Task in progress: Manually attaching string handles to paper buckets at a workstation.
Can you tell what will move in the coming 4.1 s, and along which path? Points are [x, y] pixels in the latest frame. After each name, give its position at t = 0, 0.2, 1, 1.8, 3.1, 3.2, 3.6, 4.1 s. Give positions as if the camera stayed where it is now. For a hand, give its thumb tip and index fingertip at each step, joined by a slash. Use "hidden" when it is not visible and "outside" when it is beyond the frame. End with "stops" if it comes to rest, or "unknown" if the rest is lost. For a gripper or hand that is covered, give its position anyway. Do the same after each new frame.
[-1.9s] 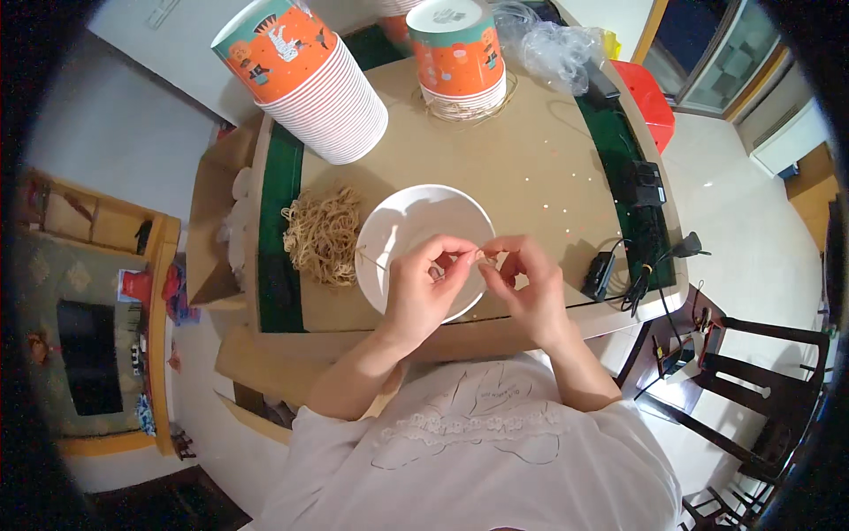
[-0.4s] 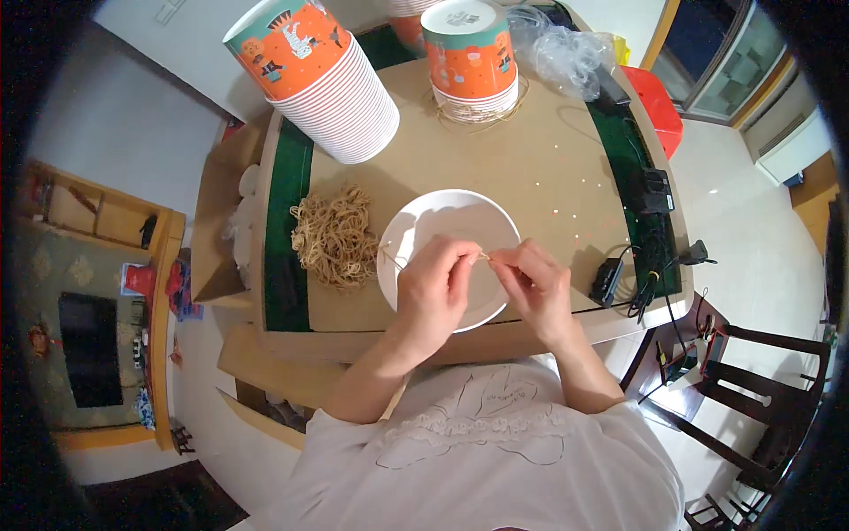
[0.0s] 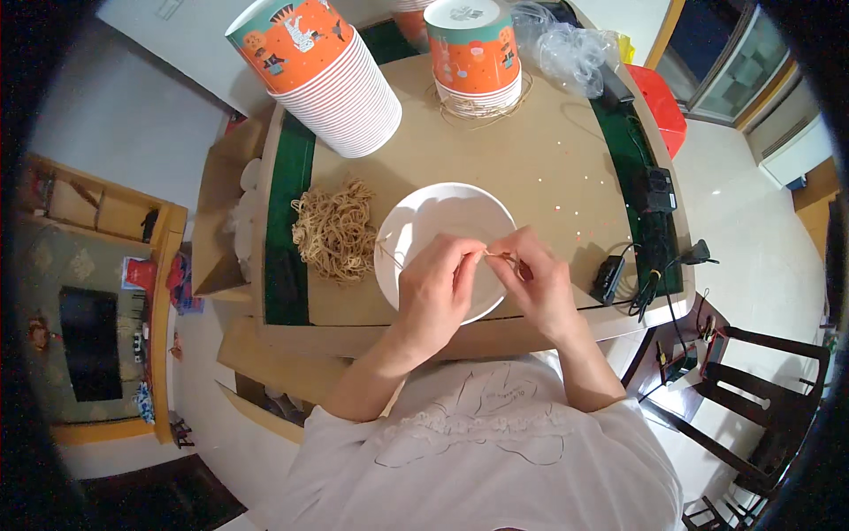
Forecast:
orange and green paper bucket: [444, 242] [442, 243] [430, 250] [471, 257] [478, 154] [476, 72] outside [469, 33]
piece of tan twine: [488, 254] [492, 255] [511, 290] [459, 199] hidden hidden hidden hidden
left hand: [473, 256]/[475, 246] [473, 265]/[470, 257] [510, 293]/[515, 282] [410, 208]/[418, 217] [423, 92]/[427, 99] [412, 23]/[410, 18] [447, 4]/outside [441, 290]/[439, 275]
right hand: [496, 263]/[497, 250] [506, 262]/[506, 247] [522, 280]/[520, 250] [523, 198]/[525, 193] [531, 105]/[512, 86] [533, 40]/[503, 9] outside [568, 112]/[561, 89]

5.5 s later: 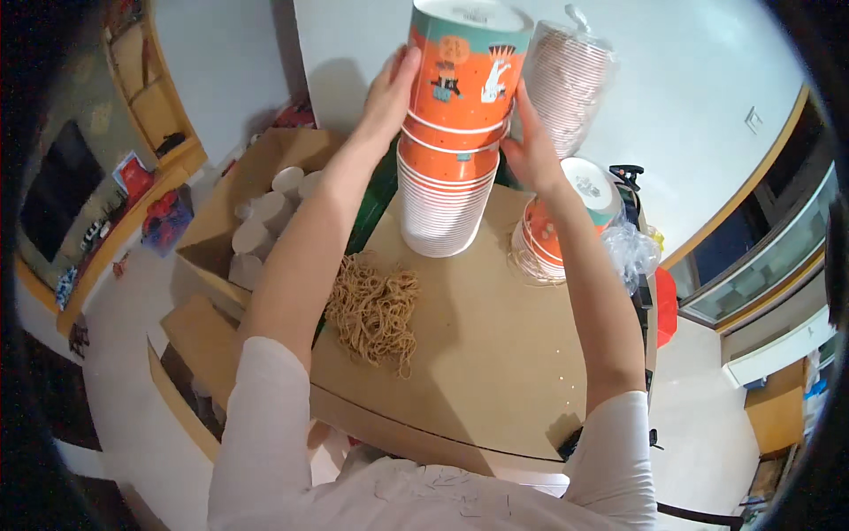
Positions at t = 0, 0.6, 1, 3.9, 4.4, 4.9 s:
orange and green paper bucket: [464, 64] [554, 301] [531, 332] stops
piece of tan twine: hidden hidden hidden [370, 244] [368, 331] [431, 359]
left hand: [412, 49]/[416, 47] [438, 384]/[440, 357] [428, 423]/[436, 408] [334, 181]/[332, 182] [378, 244]/[377, 242] [420, 363]/[420, 363]
right hand: [499, 139]/[521, 78] [602, 317]/[611, 285] [701, 495]/[720, 486] unknown

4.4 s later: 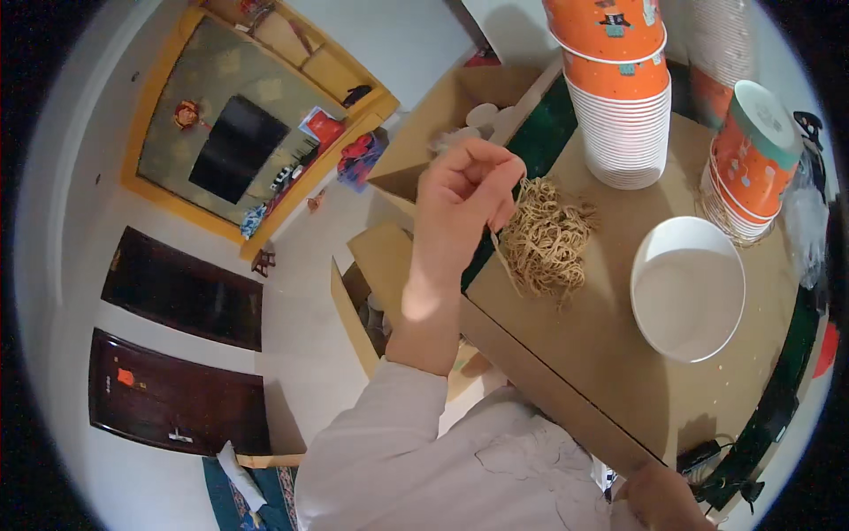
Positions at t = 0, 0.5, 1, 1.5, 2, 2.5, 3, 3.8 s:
orange and green paper bucket: [687, 288] [687, 288] [687, 288] [687, 288] [687, 288] [687, 288] [690, 294] [654, 298]
piece of tan twine: [499, 247] [567, 289] [610, 377] [610, 420] [635, 430] [682, 419] [715, 385] [660, 348]
left hand: [513, 168]/[512, 167] [556, 291]/[556, 291] [600, 377]/[600, 374] [576, 424]/[578, 422] [580, 438]/[580, 435] [670, 410]/[684, 405] [706, 357]/[717, 339] [646, 344]/[666, 325]

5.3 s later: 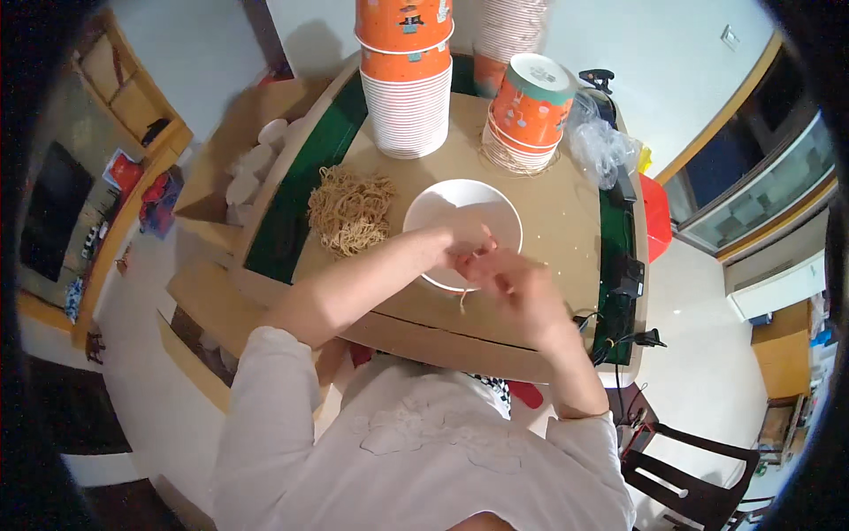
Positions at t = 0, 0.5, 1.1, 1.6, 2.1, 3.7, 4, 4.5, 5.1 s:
piece of tan twine: [466, 285] [470, 263] [481, 264] [500, 253] [490, 264] [492, 257] stops
left hand: [494, 246]/[497, 251] [490, 237]/[497, 240] [493, 275]/[488, 268] [493, 264]/[500, 266] [501, 269]/[498, 268] [493, 257]/[493, 258] [493, 255]/[497, 253] [490, 253]/[490, 248] [487, 249]/[488, 247]
right hand: [482, 275]/[481, 268] [501, 248]/[502, 244] [503, 245]/[505, 244] [509, 254]/[507, 253] [509, 260]/[508, 258] [503, 263]/[506, 257] stops

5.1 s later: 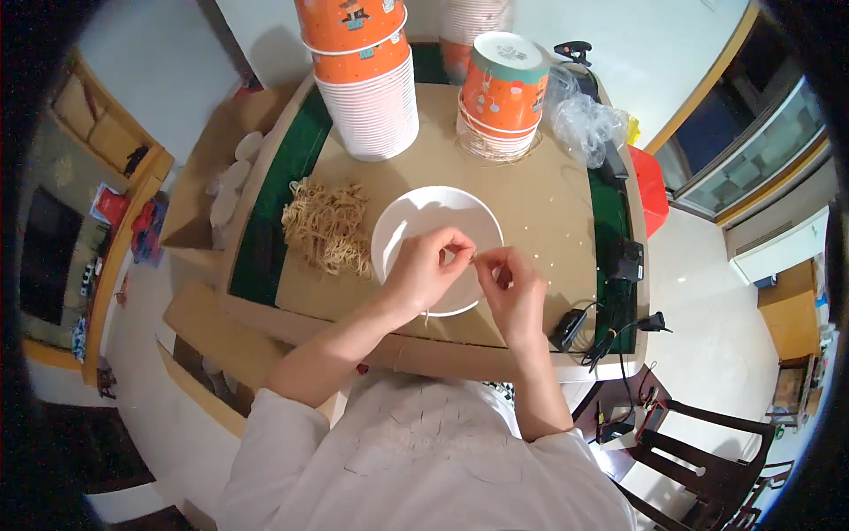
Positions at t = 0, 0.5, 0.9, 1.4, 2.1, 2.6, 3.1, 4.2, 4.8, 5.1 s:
piece of tan twine: [471, 259] [467, 264] [467, 263] [469, 258] [475, 258] [477, 262] [475, 287] [478, 291] [474, 280] [472, 274]
left hand: [465, 254]/[467, 252] [466, 252]/[464, 249] [461, 245]/[461, 237] [451, 250]/[452, 243] [464, 259]/[461, 248] [466, 253]/[459, 246] [318, 240]/[332, 199] [471, 282]/[472, 281] [465, 267]/[463, 260] [467, 272]/[463, 265]
right hand: [482, 266]/[485, 260] [481, 265]/[487, 261] [480, 268]/[484, 264] [490, 266]/[492, 263] [474, 269]/[479, 263] [483, 283]/[484, 276] [479, 292]/[482, 286] [484, 299]/[488, 276] [481, 289]/[483, 284] [478, 281]/[477, 279]

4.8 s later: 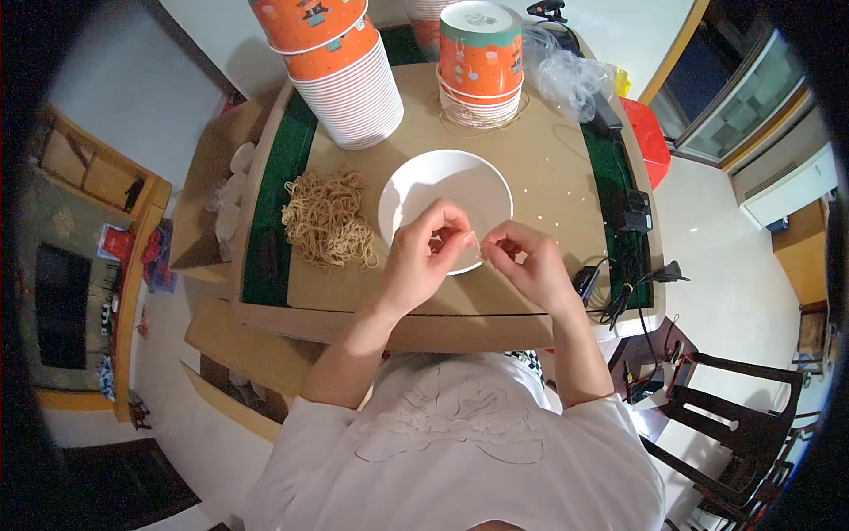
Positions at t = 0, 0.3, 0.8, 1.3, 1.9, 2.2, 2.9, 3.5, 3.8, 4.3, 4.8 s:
orange and green paper bucket: [446, 210] [446, 210] [446, 210] [446, 210] [446, 210] [446, 210] [457, 213] [463, 210] [461, 196] [446, 177] [448, 176]
piece of tan twine: [478, 247] [474, 241] [474, 247] [476, 242] [479, 247] [480, 246] [460, 252] [440, 228] [427, 233] [433, 242] [435, 244]
left hand: [465, 236]/[462, 228] [468, 240]/[463, 233] [472, 252]/[467, 246] [472, 250]/[468, 243] [470, 249]/[467, 247] [471, 242]/[470, 238] [426, 240]/[427, 228] [398, 259]/[398, 255] [411, 250]/[413, 249] [422, 271]/[428, 265] [430, 280]/[430, 278]
right hand: [486, 255]/[487, 250] [482, 248]/[481, 246] [484, 242]/[482, 241] [484, 242]/[482, 241] [492, 255]/[488, 247] [488, 257]/[486, 248] [497, 263]/[500, 252] [488, 184]/[503, 175] [483, 250]/[478, 229] [476, 280]/[468, 262] [543, 243]/[534, 230]

